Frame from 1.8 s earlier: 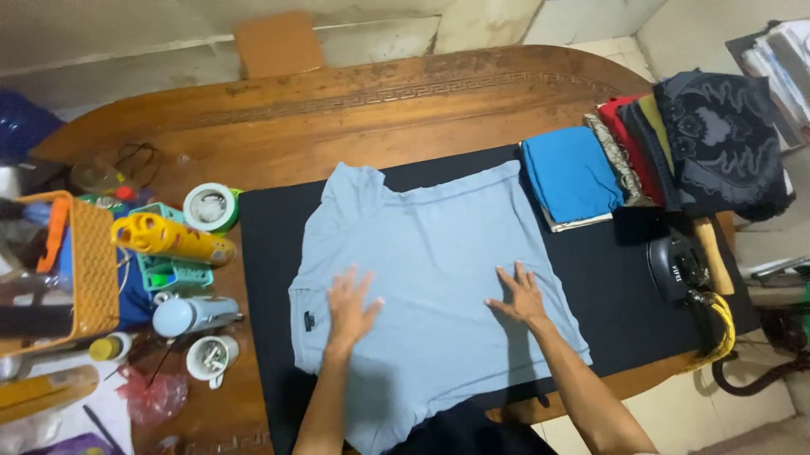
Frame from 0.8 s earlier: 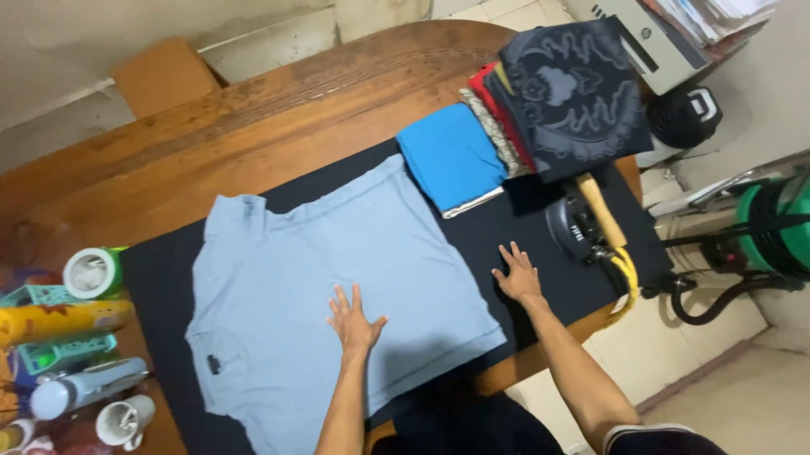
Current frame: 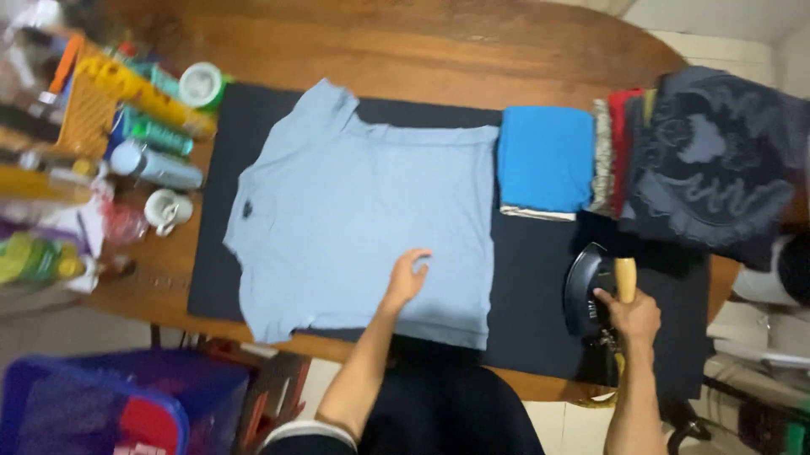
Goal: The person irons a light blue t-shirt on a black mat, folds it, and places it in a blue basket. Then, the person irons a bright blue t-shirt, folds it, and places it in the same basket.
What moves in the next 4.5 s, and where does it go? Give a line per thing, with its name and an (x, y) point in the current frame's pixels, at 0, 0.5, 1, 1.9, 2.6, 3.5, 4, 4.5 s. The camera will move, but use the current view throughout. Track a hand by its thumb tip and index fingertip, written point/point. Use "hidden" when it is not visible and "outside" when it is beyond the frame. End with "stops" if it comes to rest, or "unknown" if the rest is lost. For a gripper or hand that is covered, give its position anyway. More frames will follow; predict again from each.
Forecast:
black iron with wooden handle: (599, 291) (427, 273) (283, 276) (304, 249) (350, 259) (409, 288) (473, 284) (462, 280)
left hand: (426, 264)/(433, 252) (279, 268)/(271, 257) (262, 277)/(260, 276) (259, 275)/(260, 273) (256, 271)/(247, 264) (341, 284)/(337, 258) (345, 286)/(333, 253) (356, 286)/(340, 245)
right hand: (596, 289)/(617, 299) (418, 281)/(437, 277) (274, 286)/(282, 280) (295, 246)/(315, 242) (341, 254)/(364, 250) (399, 285)/(416, 283) (471, 276)/(489, 281) (458, 276)/(470, 275)

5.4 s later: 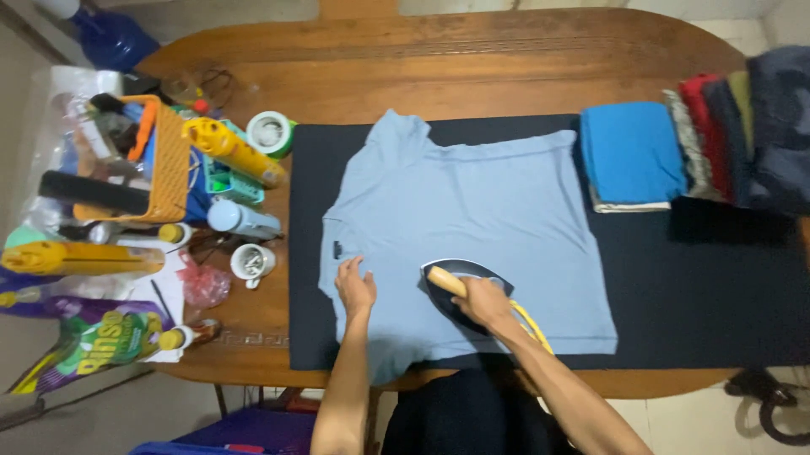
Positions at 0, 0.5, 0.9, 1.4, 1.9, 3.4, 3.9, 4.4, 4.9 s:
black iron with wooden handle: (464, 292) (402, 249) (424, 259) (522, 248) (526, 253) (445, 258) (390, 229) (387, 209) (508, 190)
left hand: (367, 274)/(362, 260) (368, 277)/(358, 264) (366, 277)/(357, 266) (379, 283)/(370, 257) (437, 305)/(425, 257) (350, 227)/(347, 221) (344, 196)/(346, 194) (350, 215)/(346, 217) (374, 217)/(374, 205)
right hand: (455, 301)/(458, 288) (388, 249)/(400, 244) (413, 259)/(427, 255) (514, 242)/(532, 248) (521, 247)/(537, 249) (437, 268)/(441, 258) (382, 237)/(388, 229) (380, 214)/(387, 210) (503, 184)/(519, 185)

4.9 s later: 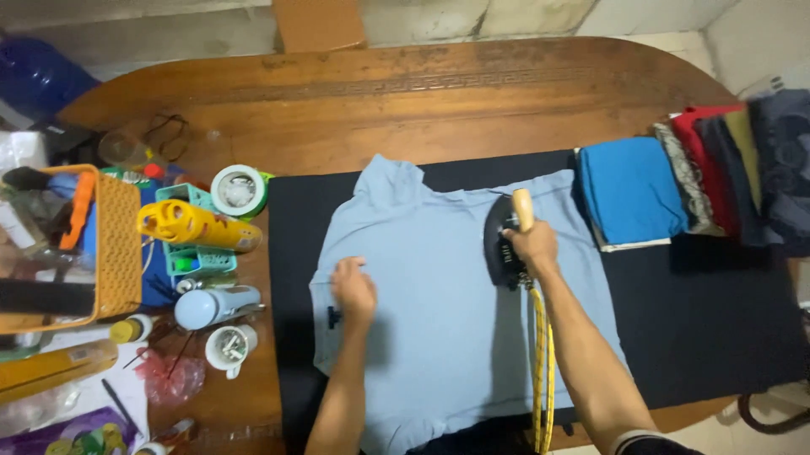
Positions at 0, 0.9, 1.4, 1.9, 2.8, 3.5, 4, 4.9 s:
black iron with wooden handle: (510, 238) (530, 262) (557, 265) (551, 294) (502, 291) (557, 271) (587, 282) (594, 337)
left hand: (364, 277)/(364, 263) (436, 291)/(420, 245) (436, 290)/(419, 245) (437, 289)/(423, 258) (442, 360)/(426, 317) (452, 359)/(426, 316) (442, 357)/(425, 314) (485, 386)/(472, 339)
right hand: (505, 233)/(521, 232) (524, 260)/(535, 255) (555, 258)/(571, 261) (548, 296)/(558, 295) (493, 295)/(502, 285) (550, 266)/(567, 266) (585, 275)/(602, 279) (591, 344)/(599, 336)

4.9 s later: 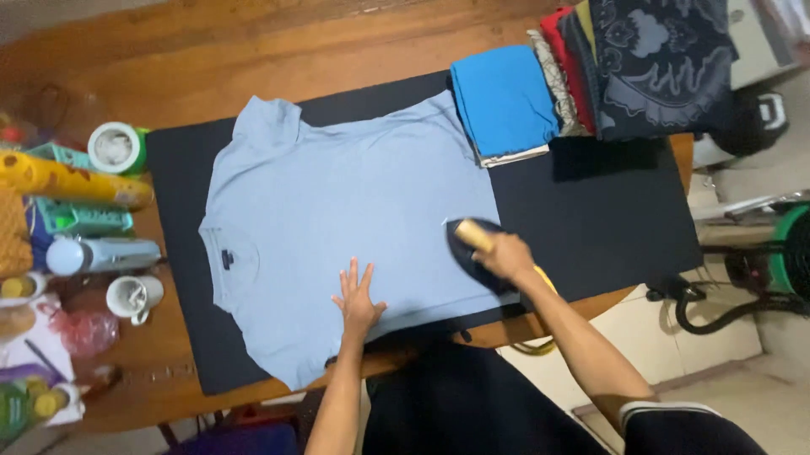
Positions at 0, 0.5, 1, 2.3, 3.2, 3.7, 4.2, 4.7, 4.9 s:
light blue t-shirt: (354, 227) (354, 227) (354, 227) (354, 227) (354, 227) (354, 227) (365, 229) (360, 203) (356, 196)
black iron with wooden handle: (483, 250) (483, 235) (413, 290) (408, 291) (593, 221) (613, 210) stops
left hand: (385, 306)/(371, 266) (390, 314)/(366, 271) (340, 334)/(315, 297) (334, 317)/(324, 297) (605, 235)/(606, 219) (427, 255)/(422, 244) (278, 345)/(247, 357) (234, 284)/(225, 285) (242, 266)/(217, 266)
right hand: (477, 255)/(488, 249) (474, 235)/(486, 229) (412, 298)/(417, 288) (403, 296)/(414, 287) (590, 223)/(597, 218) (547, 219)/(557, 204) (497, 276)/(512, 280) (504, 217)/(506, 211) (501, 197)/(498, 203)

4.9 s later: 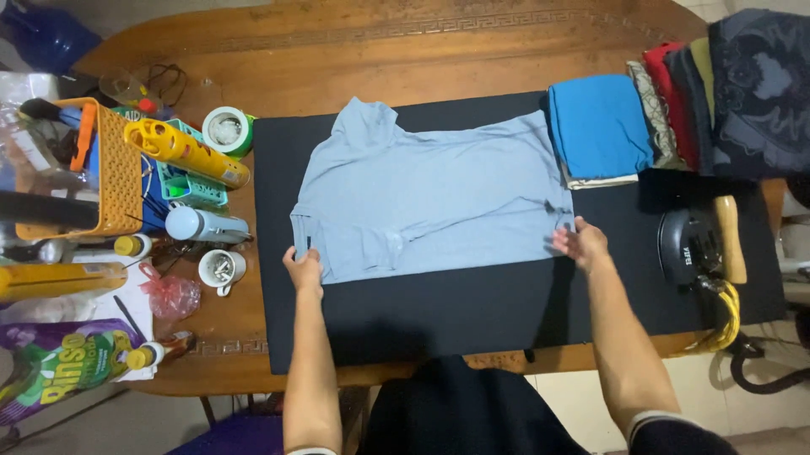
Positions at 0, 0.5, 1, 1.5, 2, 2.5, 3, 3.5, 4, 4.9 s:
light blue t-shirt: (430, 200) (436, 204) (433, 236) (433, 239) (433, 239) (433, 242) (438, 258) (437, 264) (439, 266) (489, 262)
left hand: (317, 251)/(292, 249) (326, 270)/(313, 283) (320, 318)/(309, 324) (356, 294)/(335, 290) (345, 294)/(336, 289) (339, 191)/(316, 173) (310, 248)/(312, 243) (366, 260)/(356, 237) (327, 271)/(290, 271) (436, 263)/(422, 250)
right hand: (576, 219)/(569, 224) (562, 251)/(575, 253) (567, 293)/(580, 288) (524, 255)/(524, 238) (530, 246)/(531, 240) (530, 181)/(530, 152) (555, 227)/(554, 211) (527, 257)/(520, 243) (472, 264)/(469, 255) (473, 256)/(484, 244)

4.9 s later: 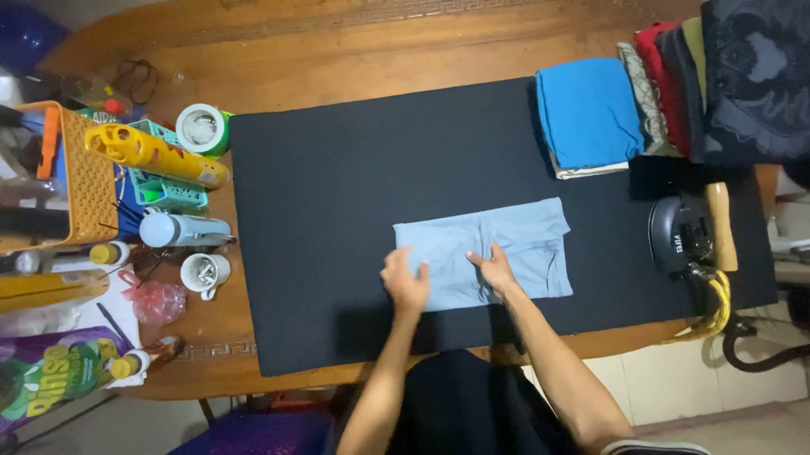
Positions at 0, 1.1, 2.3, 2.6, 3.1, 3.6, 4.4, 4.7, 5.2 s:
light blue t-shirt: (481, 255) (444, 256) (534, 266) (505, 269) (529, 295) (446, 275) (281, 439) (281, 439) hidden
left hand: (426, 260)/(412, 247) (388, 255)/(363, 248) (558, 263)/(530, 241) (499, 271)/(453, 251) (491, 299)/(447, 277) (416, 272)/(386, 244) (507, 356)/(496, 325) (458, 337)/(443, 316) (565, 194)/(558, 180)
right hand: (465, 250)/(475, 237) (429, 258)/(439, 245) (524, 237)/(512, 234) (548, 223)/(504, 235) (553, 269)/(557, 237) (464, 260)/(474, 242) (493, 326)/(488, 315) (458, 311)/(452, 300) (577, 224)/(583, 208)

